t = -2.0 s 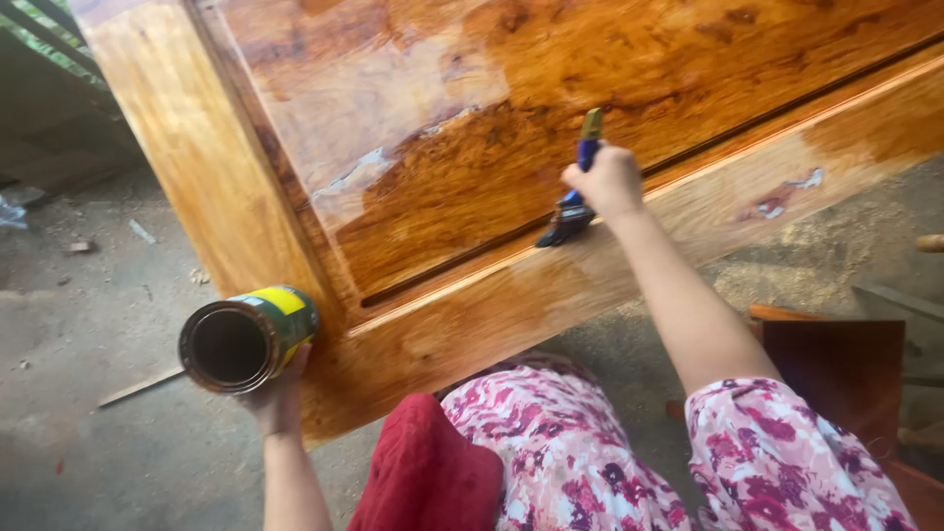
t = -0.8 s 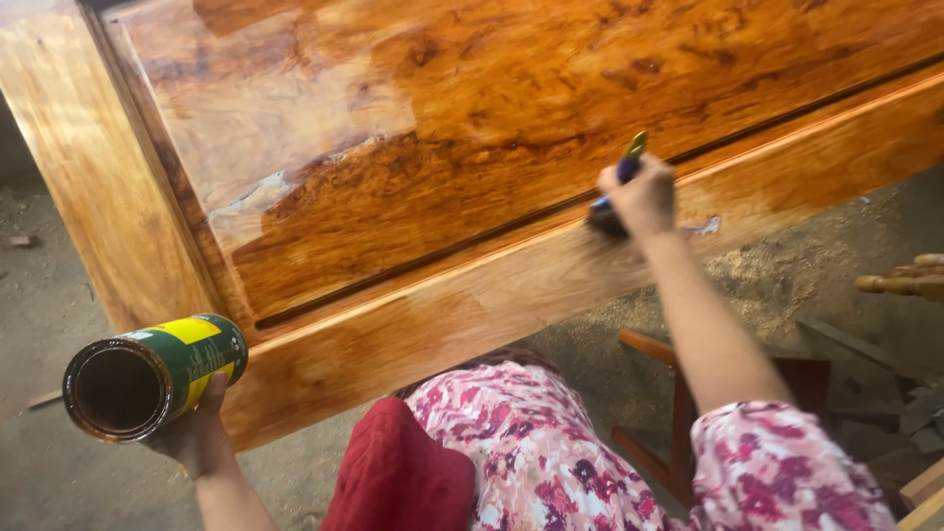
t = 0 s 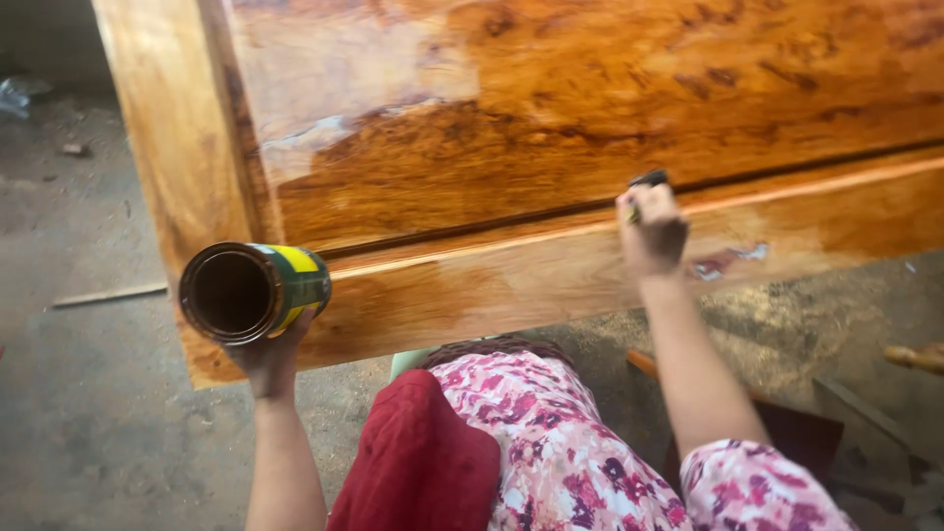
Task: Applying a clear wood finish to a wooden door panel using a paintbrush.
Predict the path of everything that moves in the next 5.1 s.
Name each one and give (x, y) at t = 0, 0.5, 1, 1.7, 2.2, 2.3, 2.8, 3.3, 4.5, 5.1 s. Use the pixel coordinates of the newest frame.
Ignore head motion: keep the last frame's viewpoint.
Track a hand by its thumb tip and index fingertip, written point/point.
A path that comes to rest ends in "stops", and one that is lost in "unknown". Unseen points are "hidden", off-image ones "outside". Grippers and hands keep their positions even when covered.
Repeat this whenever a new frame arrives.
green and yellow can of wood finish: (254, 292) (158, 339) (88, 359) (49, 369) (59, 360) (62, 358) (62, 361) (78, 358) (85, 349) (155, 316)
paintbrush with blue and yellow handle: (640, 198) (340, 276) (229, 286) (259, 336) (258, 323) (270, 305) (274, 308) (265, 162) (261, 270) (98, 340)
left hand: (314, 307)/(237, 273) (226, 347)/(122, 333) (157, 365)/(69, 353) (120, 381)/(21, 360) (129, 376)/(36, 352) (129, 373)/(41, 349) (130, 372)/(36, 353) (150, 369)/(61, 353) (152, 363)/(17, 357) (218, 340)/(81, 319)
right hand: (626, 192)/(630, 193) (328, 281)/(326, 282) (217, 294)/(223, 291) (253, 330)/(259, 335) (247, 315)/(252, 320) (255, 300)/(263, 304) (267, 308)/(273, 314) (247, 150)/(262, 156) (245, 276)/(252, 268) (97, 352)/(87, 338)

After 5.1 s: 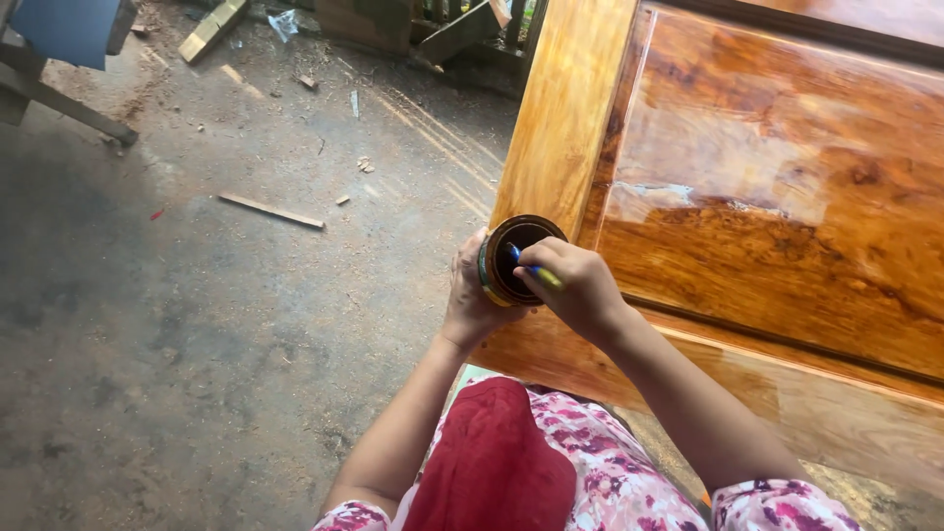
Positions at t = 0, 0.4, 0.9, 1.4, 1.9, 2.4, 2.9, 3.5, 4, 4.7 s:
green and yellow can of wood finish: (519, 261) (526, 246) (571, 200) (551, 179) (480, 207) (474, 212) (473, 215) (472, 214) (466, 218) (450, 212)
paintbrush with blue and yellow handle: (528, 264) (560, 242) (627, 180) (732, 172) (726, 190) (796, 207) (626, 197) (637, 203) (678, 30) (627, 100)
left hand: (538, 303)/(482, 237) (539, 284)/(488, 223) (559, 244)/(534, 171) (560, 218)/(509, 157) (510, 251)/(439, 192) (504, 253)/(444, 195) (506, 259)/(441, 203) (504, 255)/(439, 199) (505, 258)/(434, 203) (490, 249)/(415, 196)
right hand: (517, 272)/(524, 259) (540, 249)/(548, 239) (610, 185)/(628, 176) (722, 159)/(740, 156) (715, 178)/(732, 179) (789, 198)/(805, 200) (616, 196)/(620, 196) (631, 195)/(648, 182) (667, 21)/(688, 6) (620, 93)/(631, 85)

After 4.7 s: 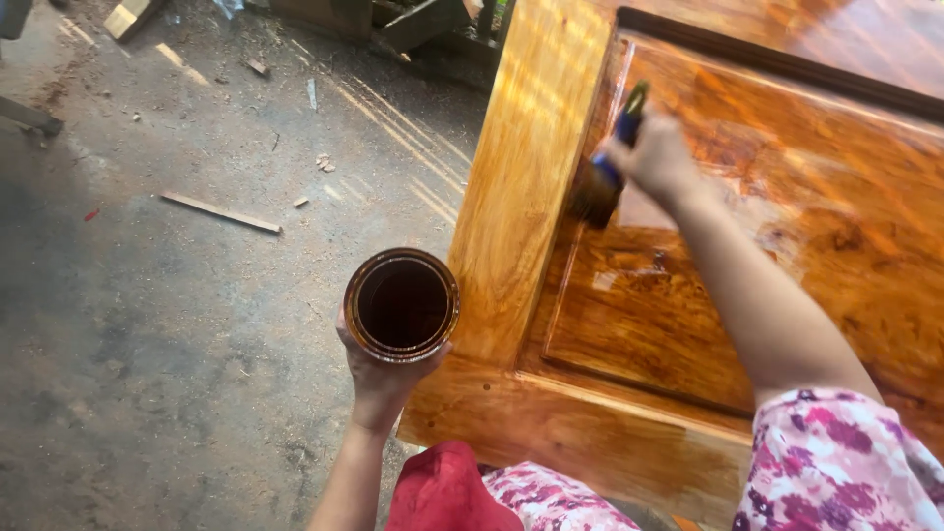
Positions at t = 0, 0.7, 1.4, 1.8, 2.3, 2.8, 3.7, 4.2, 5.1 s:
green and yellow can of wood finish: (401, 305) (380, 312) (367, 327) (387, 307) (444, 291) (455, 290) (453, 288) (473, 283) (501, 261)
paintbrush with blue and yellow handle: (612, 155) (606, 193) (693, 47) (687, 150) (718, 213) (665, 256) (843, 273) (762, 245) (725, 183)
left hand: (449, 344)/(357, 290) (433, 350)/(348, 299) (424, 360)/(350, 303) (438, 342)/(377, 283) (485, 335)/(425, 262) (494, 338)/(442, 267) (494, 335)/(447, 266) (507, 331)/(467, 262) (532, 306)/(494, 238)
right hand: (605, 147)/(618, 138) (599, 186)/(604, 191) (690, 36)/(699, 32) (678, 138)/(697, 137) (704, 199)/(727, 195) (662, 244)/(672, 243) (827, 260)/(836, 263) (765, 234)/(775, 234) (733, 167)/(739, 170)

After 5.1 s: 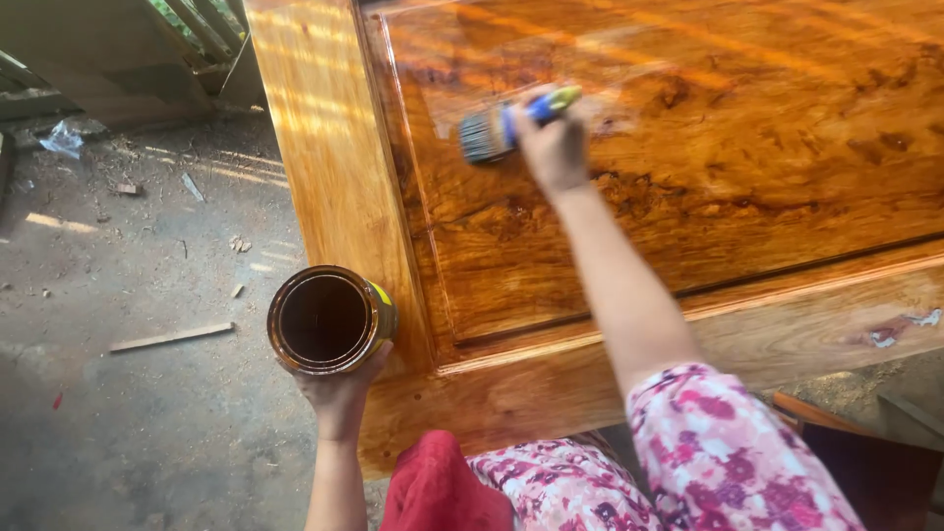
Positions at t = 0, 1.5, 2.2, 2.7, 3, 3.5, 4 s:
green and yellow can of wood finish: (330, 320) (377, 315) (375, 333) (373, 319) (381, 308) (382, 293) (348, 316)
paintbrush with blue and yellow handle: (518, 122) (488, 271) (373, 352) (363, 348) (343, 365) (406, 316) (527, 123)
left hand: (388, 343)/(309, 304) (416, 340)/(317, 316) (417, 365)/(322, 339) (406, 353)/(314, 336) (399, 348)/(309, 330) (397, 340)/(302, 324) (392, 355)/(280, 347)
right hand: (516, 104)/(522, 105) (482, 269)/(496, 247) (368, 361)/(357, 345) (359, 357)/(361, 336) (346, 369)/(335, 353) (409, 324)/(402, 303) (534, 100)/(554, 93)

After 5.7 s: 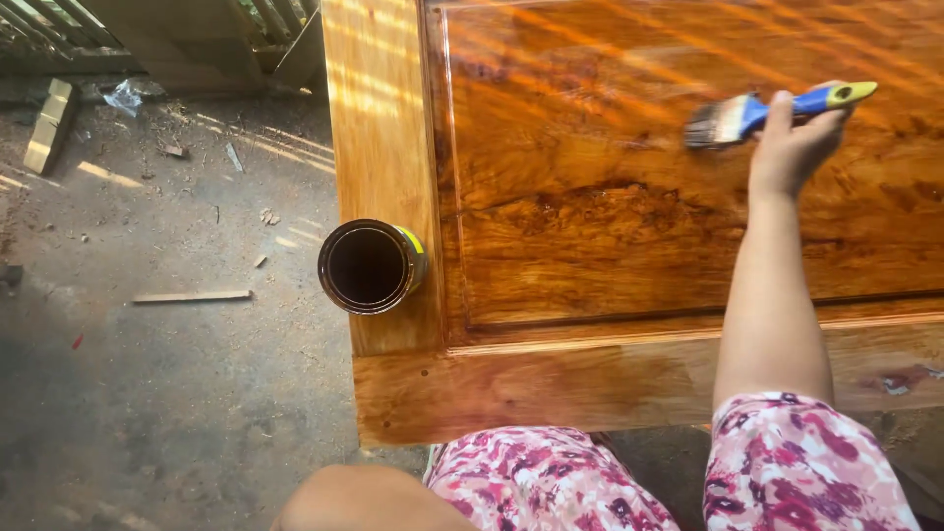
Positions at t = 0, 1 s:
paintbrush with blue and yellow handle: (776, 112) (659, 171)
right hand: (774, 96)/(804, 89) (651, 165)/(666, 166)

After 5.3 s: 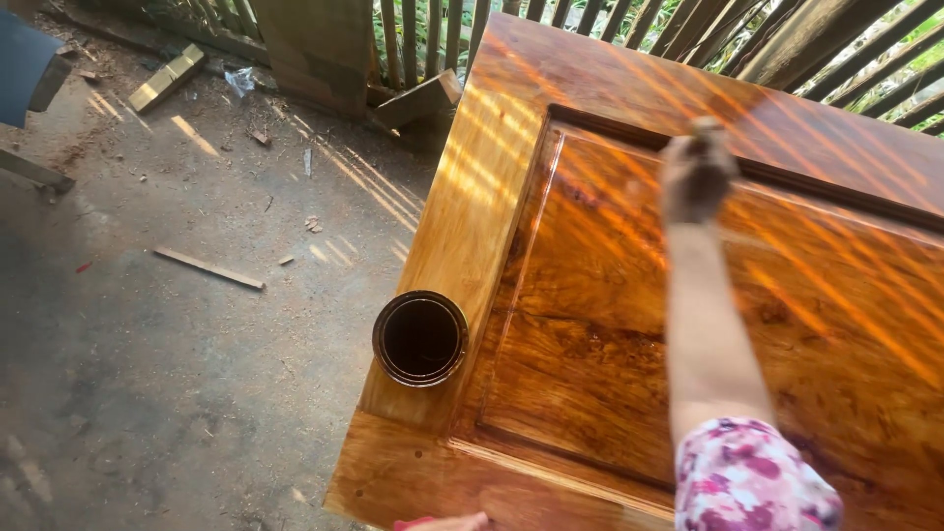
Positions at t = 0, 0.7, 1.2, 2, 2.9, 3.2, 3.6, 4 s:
green and yellow can of wood finish: (420, 338) (420, 338) (423, 331) (411, 358) (313, 412) (270, 438) (256, 439) (248, 444)
paintbrush with blue and yellow handle: (701, 143) (779, 234) (585, 173) (618, 205) (624, 273) (633, 293) (583, 308) (551, 291)
left hand: outside/(490, 526) (336, 426)/(320, 404) (416, 396)/(345, 324) (439, 386)/(351, 323) (376, 416)/(323, 352) (350, 431)/(297, 359) (336, 433)/(282, 362) (328, 439)/(277, 364)
right hand: (691, 133)/(689, 127) (796, 218)/(801, 222) (582, 159)/(585, 164) (602, 194)/(609, 194) (632, 258)/(640, 262) (647, 276)/(652, 284) (593, 295)/(606, 295) (563, 284)/(570, 285)

